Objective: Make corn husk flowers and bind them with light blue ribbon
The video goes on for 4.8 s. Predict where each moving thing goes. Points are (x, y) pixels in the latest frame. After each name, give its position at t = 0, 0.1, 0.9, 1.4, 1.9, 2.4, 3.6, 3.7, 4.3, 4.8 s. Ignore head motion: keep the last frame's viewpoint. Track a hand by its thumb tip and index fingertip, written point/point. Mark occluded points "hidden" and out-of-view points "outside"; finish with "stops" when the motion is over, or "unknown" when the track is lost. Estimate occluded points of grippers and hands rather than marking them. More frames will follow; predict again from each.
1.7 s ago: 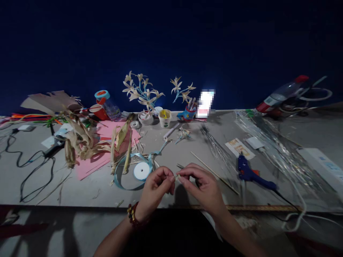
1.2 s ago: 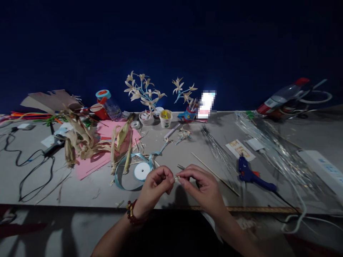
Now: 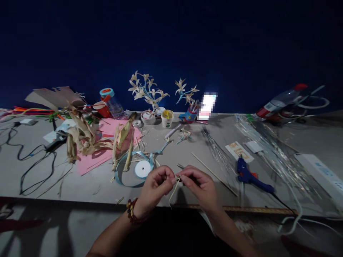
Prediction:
right hand: (182, 176)/(178, 178) (182, 176)/(178, 178) (180, 177)/(177, 177) (181, 178)/(178, 179) (183, 182)/(179, 182) (184, 184)/(181, 187) (185, 180)/(185, 187) (185, 180)/(185, 187) (181, 181)/(182, 184) (181, 182)/(183, 184)

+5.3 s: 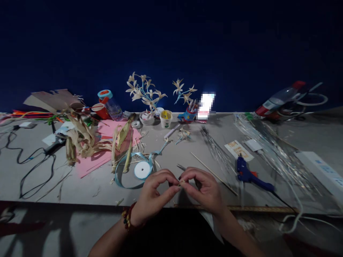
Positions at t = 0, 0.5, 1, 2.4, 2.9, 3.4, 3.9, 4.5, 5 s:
small corn husk strip: (180, 184) (180, 185) (180, 183) (172, 173) (174, 172) stops
blue hot glue gun: (248, 176) (248, 176) (248, 176) (249, 172) (253, 171) (281, 159) (217, 195) (206, 193) (206, 193)
left hand: (179, 187)/(178, 188) (179, 186)/(177, 187) (179, 183)/(177, 188) (170, 173)/(168, 178) (173, 172)/(171, 177) (172, 172)/(170, 177) (174, 169)/(173, 176) stops
right hand: (182, 182)/(183, 186) (181, 183)/(182, 186) (181, 181)/(182, 184) (255, 182)/(248, 171) (258, 180)/(252, 171) (270, 162)/(265, 164) (206, 199)/(208, 185) (201, 198)/(200, 190) (202, 196)/(202, 190)

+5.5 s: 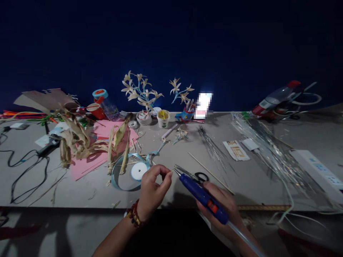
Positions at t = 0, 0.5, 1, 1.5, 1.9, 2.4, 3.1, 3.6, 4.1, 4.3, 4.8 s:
small corn husk strip: (172, 171) (172, 171) (171, 172) (155, 175) (142, 170) (136, 165) (131, 168) (140, 167) (146, 165) (149, 163) (147, 144)
blue hot glue gun: (203, 196) (204, 197) (201, 198) (226, 177) (253, 172) (250, 169) stops
left hand: (169, 171)/(169, 176) (169, 172)/(169, 178) (168, 173)/(168, 179) (151, 174)/(150, 180) (138, 171)/(138, 175) (133, 167)/(133, 171) (129, 170)/(128, 173) (138, 165)/(139, 170) (145, 165)/(145, 170) (147, 164)/(147, 169) (147, 145)/(146, 147)
right hand: (200, 198)/(198, 191) (201, 199)/(199, 193) (199, 199)/(198, 192) (226, 181)/(225, 174) (256, 178)/(255, 165) (252, 173)/(251, 164) (165, 168)/(162, 167) (158, 164)/(157, 163) (162, 174)/(162, 175) (165, 181)/(163, 180) (167, 182)/(165, 184)

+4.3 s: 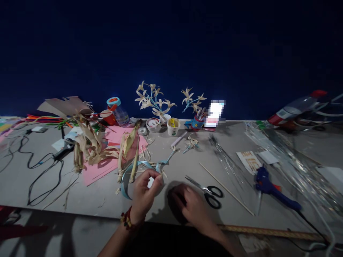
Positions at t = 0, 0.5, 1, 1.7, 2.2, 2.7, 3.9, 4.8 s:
small corn husk strip: (161, 176) (158, 154) (165, 147) hidden hidden hidden (189, 179) (190, 179)
left hand: (159, 176)/(159, 182) (158, 155)/(157, 157) (164, 146)/(162, 148) (163, 145)/(162, 147) (163, 146)/(162, 148) (161, 146)/(159, 148) (190, 180)/(187, 179) (188, 180)/(186, 176)
right hand: (175, 195)/(173, 193) (178, 196)/(175, 198) (179, 196)/(176, 198) (179, 196)/(177, 199) (179, 196)/(177, 199) (178, 196)/(176, 199) (192, 181)/(192, 178) (195, 180)/(193, 184)

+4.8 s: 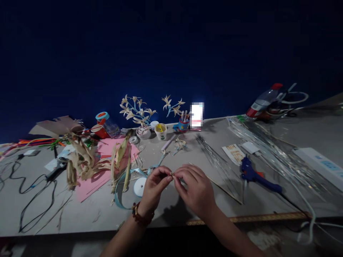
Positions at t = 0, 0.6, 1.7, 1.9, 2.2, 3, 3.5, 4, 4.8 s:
small corn husk strip: (173, 176) (173, 179) (192, 146) (191, 145) (192, 145) hidden hidden hidden hidden
black-handled scissors: (200, 189) (200, 189) (200, 189) (200, 189) (200, 189) (200, 189) (200, 189) (200, 189) (195, 198)
corn husk flower with blue-wrapped stem: (162, 158) (162, 158) (162, 158) (162, 158) (162, 158) (161, 161) (161, 167) (171, 196) (176, 204)
right hand: (177, 176)/(175, 180) (176, 179)/(176, 186) (192, 148)/(193, 145) (191, 148)/(192, 144) (192, 147)/(194, 144) (164, 162)/(161, 163) (163, 165)/(161, 166) (171, 188)/(171, 190) (201, 203)/(200, 204)

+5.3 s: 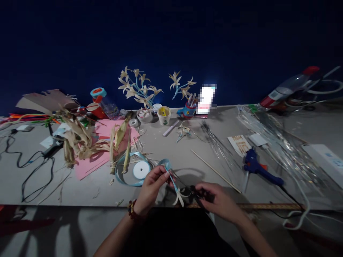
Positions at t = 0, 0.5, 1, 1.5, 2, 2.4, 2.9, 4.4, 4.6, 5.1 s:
black-handled scissors: (191, 190) (188, 188) (186, 187) (187, 187) (187, 188) (186, 189) (185, 188) (182, 187) (181, 187) (178, 187)
corn husk flower with blue-wrapped stem: (176, 191) (180, 195) (178, 194) (179, 195) (177, 197) (177, 198) (175, 196) (170, 195) (169, 196) (165, 196)
left hand: (169, 173)/(166, 175) (172, 177)/(170, 179) (172, 178)/(173, 181) (173, 178)/(173, 183) (173, 180)/(174, 184) (175, 182)/(176, 188) (174, 180)/(173, 185) (174, 179)/(172, 184) (173, 180)/(173, 185) (170, 178)/(169, 183)
right hand: (197, 199)/(196, 197) (194, 196)/(190, 189) (193, 195)/(191, 188) (194, 197)/(194, 192) (193, 200)/(194, 192) (187, 202)/(193, 192) (187, 201)/(193, 193) (185, 198)/(194, 196) (184, 201)/(194, 195) (180, 198)/(190, 192)

